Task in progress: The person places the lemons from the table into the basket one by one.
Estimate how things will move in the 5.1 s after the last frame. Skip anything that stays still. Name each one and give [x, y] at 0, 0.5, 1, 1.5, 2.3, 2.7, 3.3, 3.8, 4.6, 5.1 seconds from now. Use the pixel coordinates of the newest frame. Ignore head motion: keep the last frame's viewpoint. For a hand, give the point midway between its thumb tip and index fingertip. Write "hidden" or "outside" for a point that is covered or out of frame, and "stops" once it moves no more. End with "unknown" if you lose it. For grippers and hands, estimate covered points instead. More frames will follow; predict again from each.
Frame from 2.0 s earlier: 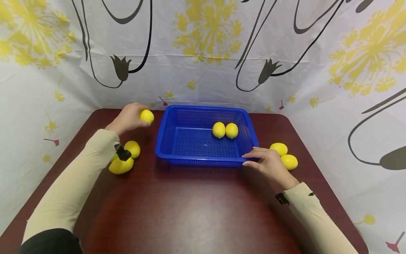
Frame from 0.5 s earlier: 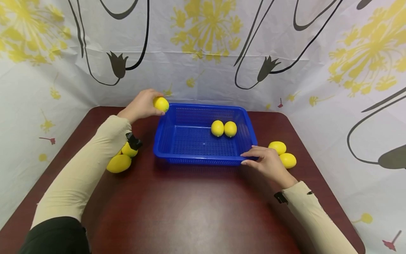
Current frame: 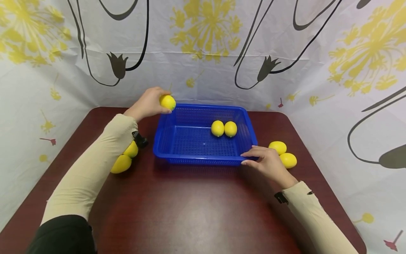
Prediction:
yellow lemon: [167, 102] [174, 101] [181, 100] [186, 101] [196, 101] [201, 103] [207, 109] [210, 115] [208, 121] [207, 124]
left hand: [175, 103] [182, 101] [188, 101] [194, 101] [204, 102] [208, 104] [215, 111] [216, 116] [214, 121] [213, 125]

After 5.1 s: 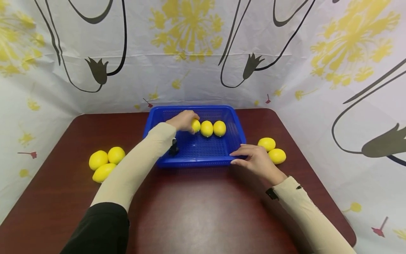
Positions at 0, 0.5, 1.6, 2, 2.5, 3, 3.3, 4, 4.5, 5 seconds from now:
left hand: [201, 126] [201, 128] [201, 130] [201, 130] [200, 130] [198, 126] [199, 120] [192, 98] [185, 97] [177, 98]

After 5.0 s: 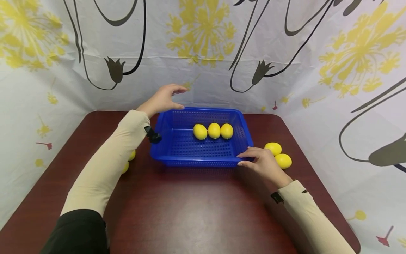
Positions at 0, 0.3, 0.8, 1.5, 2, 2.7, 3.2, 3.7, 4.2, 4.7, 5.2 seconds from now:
left hand: [189, 99] [181, 101] [169, 105] [148, 115] [137, 125] [134, 140] [134, 146] [135, 148] [135, 147] [138, 146] [138, 146]

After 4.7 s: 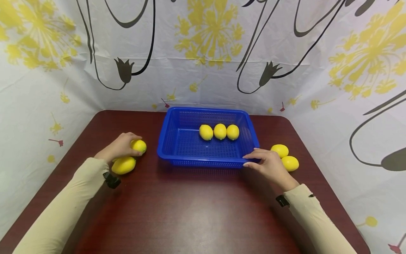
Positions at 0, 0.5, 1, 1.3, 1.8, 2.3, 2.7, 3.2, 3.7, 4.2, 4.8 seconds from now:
yellow lemon: [138, 147] [140, 146] [141, 146] [141, 146] [141, 144] [140, 136] [140, 130] [143, 125] [151, 121] [161, 117] [173, 114]
left hand: [145, 145] [145, 145] [147, 145] [147, 145] [146, 144] [146, 136] [146, 129] [149, 125] [158, 121] [167, 118] [181, 115]

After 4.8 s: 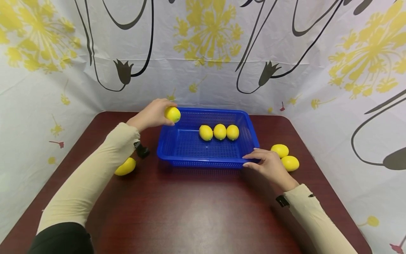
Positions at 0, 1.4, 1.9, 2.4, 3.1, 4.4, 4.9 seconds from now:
yellow lemon: [173, 114] [193, 115] [194, 118] [195, 123] [195, 129] [196, 132] [196, 133]
left hand: [180, 116] [199, 116] [201, 120] [200, 125] [200, 130] stops

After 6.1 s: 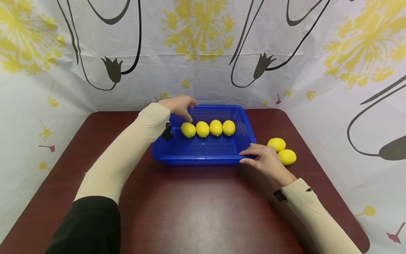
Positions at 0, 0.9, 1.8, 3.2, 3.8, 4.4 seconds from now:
oblong yellow lemon: hidden [118, 167] [118, 167] [118, 167] [120, 165] [124, 162]
left hand: [199, 113] [171, 116] [146, 124] [127, 162] [128, 165] [132, 162]

